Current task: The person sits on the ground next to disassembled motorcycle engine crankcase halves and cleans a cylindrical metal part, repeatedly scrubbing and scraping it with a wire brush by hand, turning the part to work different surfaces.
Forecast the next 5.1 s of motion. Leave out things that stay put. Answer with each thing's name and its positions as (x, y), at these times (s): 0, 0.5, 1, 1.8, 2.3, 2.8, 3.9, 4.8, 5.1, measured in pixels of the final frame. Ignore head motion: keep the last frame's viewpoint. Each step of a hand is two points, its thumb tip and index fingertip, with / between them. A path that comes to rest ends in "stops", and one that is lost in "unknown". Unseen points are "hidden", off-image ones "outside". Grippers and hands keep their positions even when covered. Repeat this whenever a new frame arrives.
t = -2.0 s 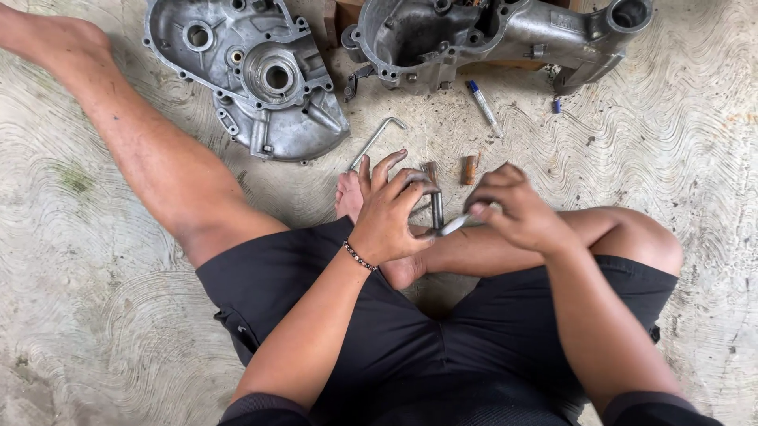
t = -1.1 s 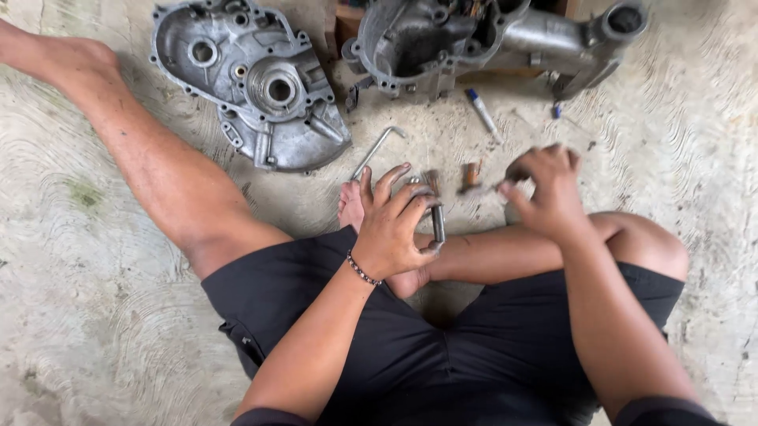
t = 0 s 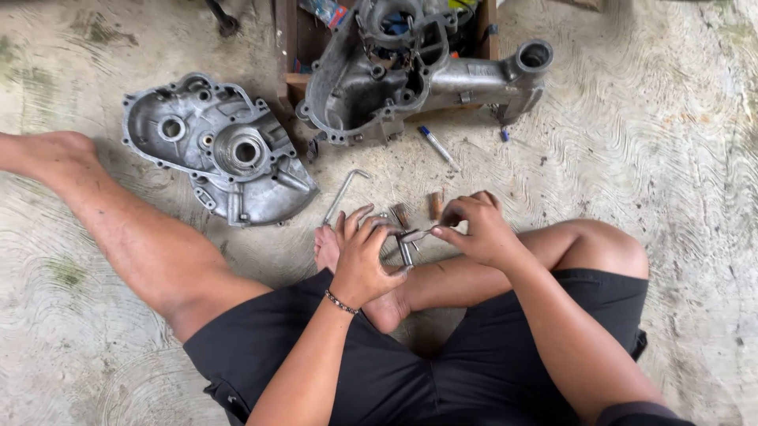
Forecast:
cylindrical steel pin: (405, 252) (404, 249) (401, 245) (387, 234) (414, 248) (435, 275) (507, 294) (668, 328) outside
small wire brush with red handle tip: (443, 227) (447, 232) (460, 207) (437, 242) (433, 237) (491, 250) (608, 242) (755, 362) outside
left hand: (405, 271)/(399, 235) (406, 271)/(399, 234) (404, 265)/(393, 232) (398, 256)/(384, 220) (436, 271)/(408, 231) (453, 311)/(432, 252) (496, 280)/(493, 248) (690, 364)/(675, 292) outside
right hand: (435, 231)/(447, 226) (435, 238)/(444, 230) (452, 217)/(460, 211) (427, 239)/(429, 239) (414, 245)/(416, 255) (498, 255)/(472, 263) (644, 258)/(572, 251) outside/(696, 323) outside/(720, 372)

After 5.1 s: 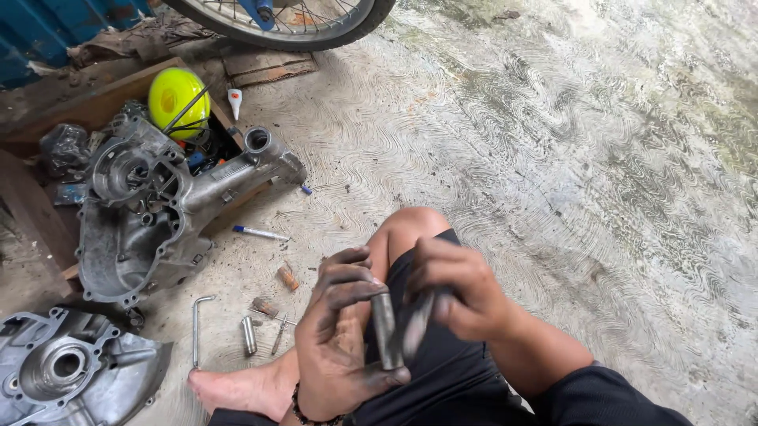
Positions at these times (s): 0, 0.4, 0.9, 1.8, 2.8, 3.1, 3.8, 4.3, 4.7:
cylindrical steel pin: (386, 330) (360, 359) (318, 354) (301, 393) (287, 392) (280, 380) stops
small wire brush with red handle tip: (428, 303) (414, 346) (374, 343) (353, 320) (344, 338) (350, 366) (334, 292) (324, 301) (333, 355)
left hand: (399, 374)/(379, 292) (375, 412)/(356, 315) (336, 401)/(301, 316) (324, 418)/(284, 369) (313, 405)/(267, 370) (298, 395)/(257, 366) (294, 388)/(265, 370) (295, 385)/(264, 369) (299, 388)/(270, 370)
right hand: (435, 310)/(405, 303) (421, 338)/(392, 323) (366, 335)/(360, 326) (345, 341)/(343, 316) (332, 340)/(336, 322) (337, 342)/(345, 331) (341, 297)/(338, 306) (329, 315)/(338, 310) (324, 332)/(340, 325)

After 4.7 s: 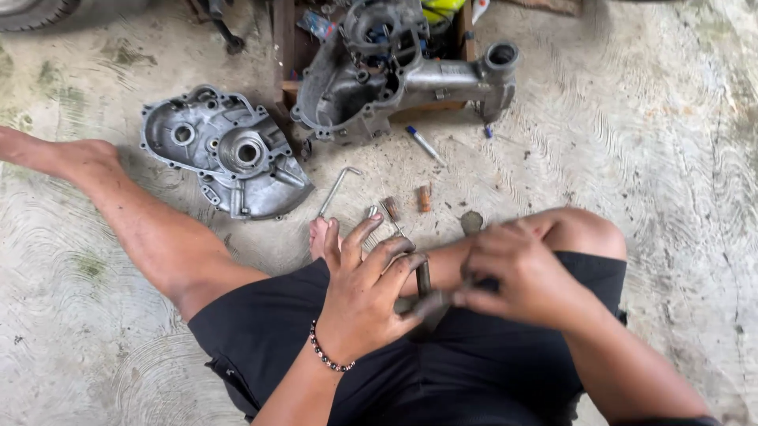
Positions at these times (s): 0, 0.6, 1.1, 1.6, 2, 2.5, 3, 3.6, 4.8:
cylindrical steel pin: (423, 279) (418, 289) (426, 301) (423, 298) (427, 303) (426, 303) (423, 305) (420, 311) (424, 307)
small wire brush with red handle tip: (465, 290) (493, 237) (487, 269) (469, 294) (484, 264) (480, 261) (479, 265) (469, 310) (463, 303)
left hand: (428, 294)/(419, 264) (429, 301)/(412, 270) (438, 318)/(422, 280) (440, 326)/(417, 282) (441, 328)/(421, 281) (439, 326)/(419, 284) (438, 329)/(417, 284) (434, 338)/(414, 287) (440, 335)/(418, 285)
right hand: (471, 266)/(489, 270) (471, 267)/(489, 256) (465, 294)/(480, 281) (458, 299)/(474, 284) (467, 299)/(478, 283) (462, 292)/(473, 281) (460, 296)/(470, 285) (460, 304)/(467, 293) (456, 301)/(460, 291)

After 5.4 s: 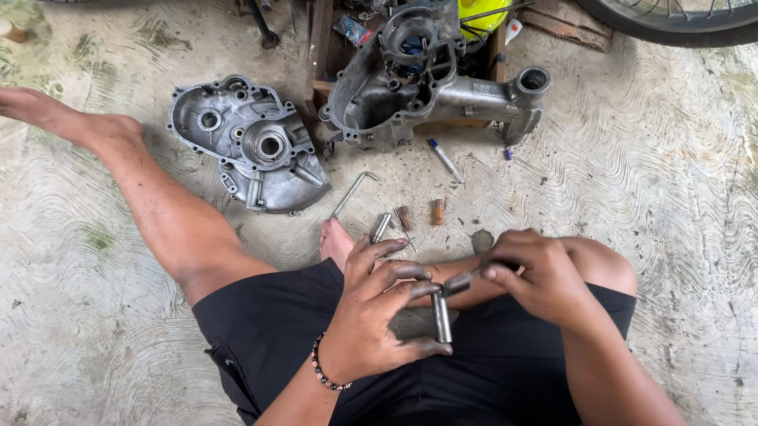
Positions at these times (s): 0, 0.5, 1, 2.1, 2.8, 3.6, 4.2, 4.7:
cylindrical steel pin: (442, 317) (442, 324) (438, 316) (429, 303) (415, 325) (425, 310) (428, 317) (440, 307)
small wire brush with red handle tip: (489, 271) (492, 282) (490, 276) (467, 296) (478, 281) (464, 325) (472, 289) (482, 291)
left hand: (452, 357)/(438, 296) (453, 366)/(439, 300) (449, 360)/(435, 297) (438, 322)/(424, 276) (428, 366)/(420, 296) (441, 345)/(427, 280) (442, 355)/(432, 291) (460, 343)/(442, 288)
right hand: (473, 290)/(476, 287) (475, 296)/(478, 292) (476, 309)/(488, 302) (454, 326)/(440, 293) (460, 279)/(451, 289) (459, 313)/(455, 312) (462, 315)/(470, 301) (474, 315)/(470, 289)

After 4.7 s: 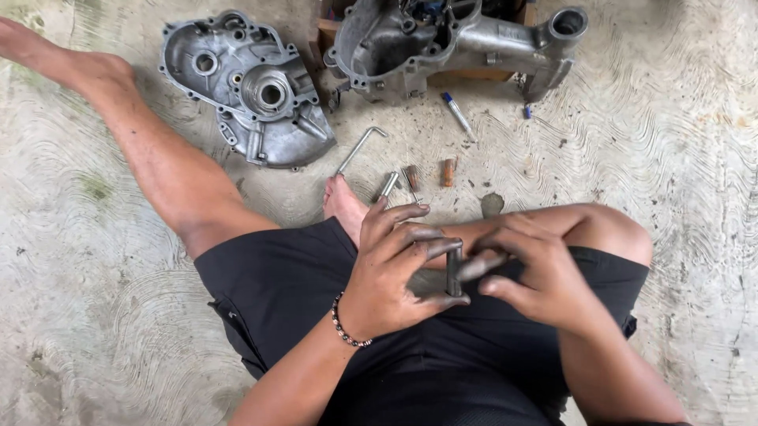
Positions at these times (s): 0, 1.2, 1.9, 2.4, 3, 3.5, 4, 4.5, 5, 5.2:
cylindrical steel pin: (454, 271) (430, 229) (409, 209) (408, 229) (403, 231) (405, 226) (448, 298) outside outside outside
small wire brush with red handle tip: (497, 257) (485, 225) (455, 204) (485, 176) (476, 177) (445, 213) (475, 317) outside outside outside
left hand: (472, 308)/(457, 252) (431, 236)/(437, 221) (402, 205)/(406, 189) (408, 227)/(427, 211) (405, 228)/(423, 212) (418, 219)/(420, 190) (440, 320)/(447, 274) outside outside outside
right hand: (488, 280)/(484, 255) (483, 196)/(483, 210) (434, 203)/(459, 203) (456, 177)/(480, 180) (455, 175)/(477, 190) (410, 238)/(425, 202) (443, 322)/(451, 279) outside (651, 420)/(627, 377) outside

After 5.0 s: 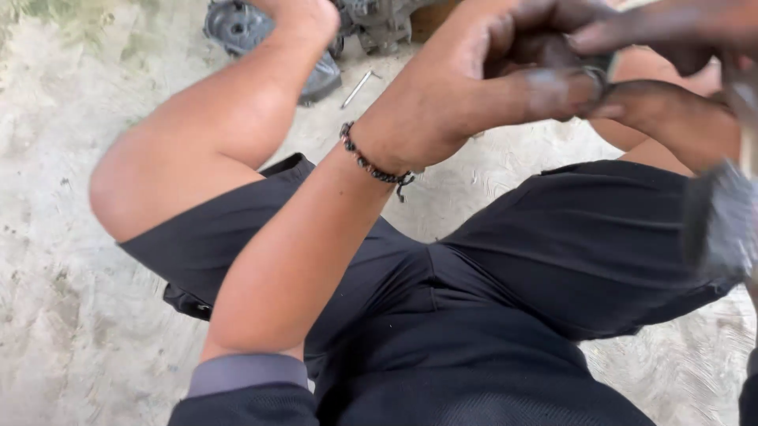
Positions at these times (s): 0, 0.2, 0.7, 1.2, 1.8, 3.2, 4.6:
cylindrical steel pin: (596, 65) outside outside (477, 10) outside (416, 36) (407, 20)
small wire brush with red handle tip: (746, 148) (701, 8) outside (511, 67) (448, 14) (459, 44) (477, 33)
left hand: (593, 94)/(618, 48) (526, 26)/outside outside (482, 23)/(483, 6) outside (417, 18)/outside (411, 26)/(405, 7)
right hand: (593, 96)/(571, 79) (647, 19)/(622, 19) outside (515, 50)/(511, 63) (437, 7)/(444, 27) (416, 60)/(420, 62) (463, 37)/(474, 29)

